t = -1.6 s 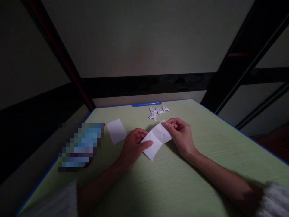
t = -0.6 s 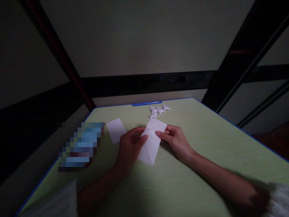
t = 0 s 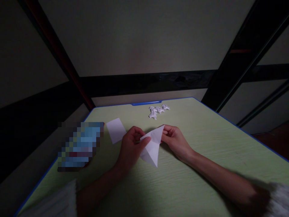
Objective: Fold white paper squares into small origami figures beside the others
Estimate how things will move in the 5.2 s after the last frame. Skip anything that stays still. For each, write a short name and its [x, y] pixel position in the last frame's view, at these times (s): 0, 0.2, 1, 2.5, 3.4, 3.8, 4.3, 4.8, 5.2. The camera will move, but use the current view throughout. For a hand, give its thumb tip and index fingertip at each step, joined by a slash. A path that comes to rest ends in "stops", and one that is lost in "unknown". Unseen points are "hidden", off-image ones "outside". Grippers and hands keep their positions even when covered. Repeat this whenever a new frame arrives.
creased white origami paper: [153, 146] [153, 147] [156, 153] [155, 155] [154, 154] [152, 150] [151, 152] [152, 158] [152, 156]
left hand: [151, 138]/[146, 136] [151, 137]/[149, 137] [151, 136]/[155, 140] [152, 140]/[153, 135] [148, 141]/[156, 138] [150, 139]/[149, 136] [150, 137]/[153, 139] [153, 140]/[155, 148] [152, 139]/[155, 140]
right hand: [154, 135]/[156, 137] [153, 138]/[155, 136] [151, 140]/[156, 137] [155, 135]/[157, 140] [154, 139]/[151, 137] [153, 140]/[153, 138] [152, 137]/[155, 141] [154, 137]/[161, 147] [154, 140]/[159, 144]

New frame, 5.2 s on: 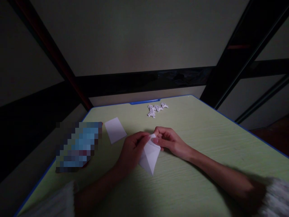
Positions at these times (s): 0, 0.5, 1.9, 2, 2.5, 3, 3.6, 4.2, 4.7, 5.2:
creased white origami paper: [150, 154] [151, 150] [152, 156] [153, 159] [157, 153] [158, 149] [157, 147] [156, 135] [153, 137] [152, 133]
left hand: [150, 138]/[153, 138] [151, 138]/[152, 132] [152, 141]/[149, 146] [153, 141]/[150, 148] [152, 139]/[151, 146] [150, 139]/[153, 143] [152, 136]/[149, 145] [154, 141]/[152, 143] [148, 136]/[146, 140] [150, 137]/[145, 141]
right hand: [152, 139]/[158, 143] [153, 136]/[158, 139] [152, 138]/[157, 146] [153, 140]/[158, 147] [155, 132]/[159, 141] [154, 131]/[156, 138] [154, 130]/[152, 129] [155, 132]/[159, 115] [154, 135]/[158, 117] [152, 135]/[155, 125]

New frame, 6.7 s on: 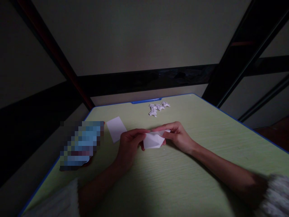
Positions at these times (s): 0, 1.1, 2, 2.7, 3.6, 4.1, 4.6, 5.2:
left hand: [147, 135]/[149, 133] [149, 133]/[150, 137] [151, 136]/[154, 144] [152, 135]/[150, 147] [152, 134]/[157, 133] [155, 137]/[158, 142] [150, 132]/[151, 140] [153, 134]/[154, 143]
right hand: [159, 135]/[152, 132] [160, 133]/[156, 127] [155, 138]/[153, 133] [152, 141]/[156, 137] [162, 136]/[155, 128] [153, 134]/[156, 136] [157, 127]/[160, 133] [159, 134]/[160, 136]

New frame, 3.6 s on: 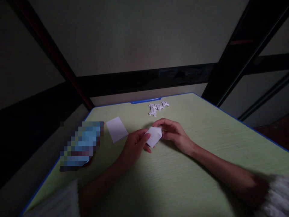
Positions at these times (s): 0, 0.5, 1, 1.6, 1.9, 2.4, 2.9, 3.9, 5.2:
creased white origami paper: [154, 136] [156, 141] [153, 137] [155, 140] [153, 140] [153, 145] [151, 142] [149, 139] [155, 150]
left hand: [152, 134]/[157, 133] [154, 137]/[157, 142] [150, 132]/[151, 140] [152, 133]/[154, 142] [151, 132]/[152, 141] [152, 135]/[150, 143] [150, 132]/[149, 139] [148, 132]/[148, 137] [155, 138]/[153, 147]
right hand: [161, 136]/[154, 128] [153, 134]/[156, 136] [156, 127]/[160, 133] [159, 133]/[159, 135] [157, 137]/[159, 139] [155, 138]/[157, 138] [152, 134]/[156, 144] [153, 135]/[158, 146] [156, 134]/[160, 143]

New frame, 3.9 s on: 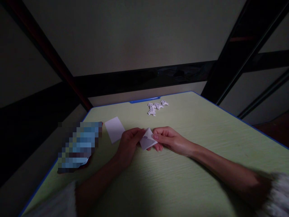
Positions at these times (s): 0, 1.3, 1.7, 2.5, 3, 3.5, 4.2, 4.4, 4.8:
creased white origami paper: [148, 139] [154, 150] [152, 146] [152, 144] [150, 137] [148, 141] [151, 137] [152, 139] [156, 144]
left hand: [147, 131]/[147, 137] [154, 138]/[152, 147] [152, 136]/[152, 144] [153, 135]/[150, 142] [149, 133]/[149, 136] [150, 134]/[150, 136] [148, 131]/[149, 141] [150, 135]/[151, 145] [153, 138]/[153, 147]
right hand: [152, 135]/[157, 146] [155, 134]/[159, 143] [155, 134]/[159, 143] [153, 137]/[157, 142] [152, 133]/[155, 136] [150, 139]/[154, 140] [152, 132]/[156, 138] [151, 132]/[155, 138] [151, 133]/[157, 140]

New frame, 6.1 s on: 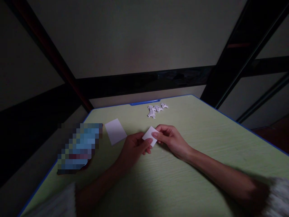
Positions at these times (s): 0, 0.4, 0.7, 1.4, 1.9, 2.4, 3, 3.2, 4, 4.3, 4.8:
creased white origami paper: [151, 136] [149, 141] [150, 141] [150, 135] [142, 135] [146, 140] [153, 148] [153, 147] [152, 144] [138, 131] [147, 139]
left hand: [153, 139]/[151, 145] [151, 135]/[150, 145] [149, 136]/[149, 145] [155, 142]/[155, 149] [145, 131]/[143, 137] [149, 135]/[148, 141] [158, 141]/[153, 147] [152, 136]/[149, 145] [153, 138]/[152, 148] [139, 128]/[138, 134] [149, 134]/[147, 141]
right hand: [152, 133]/[156, 139] [149, 137]/[156, 145] [151, 138]/[157, 146] [153, 133]/[159, 143] [158, 133]/[163, 139] [155, 135]/[156, 134] [149, 140]/[154, 147] [151, 137]/[154, 148] [155, 131]/[158, 143] [165, 123]/[175, 136] [155, 135]/[158, 135]

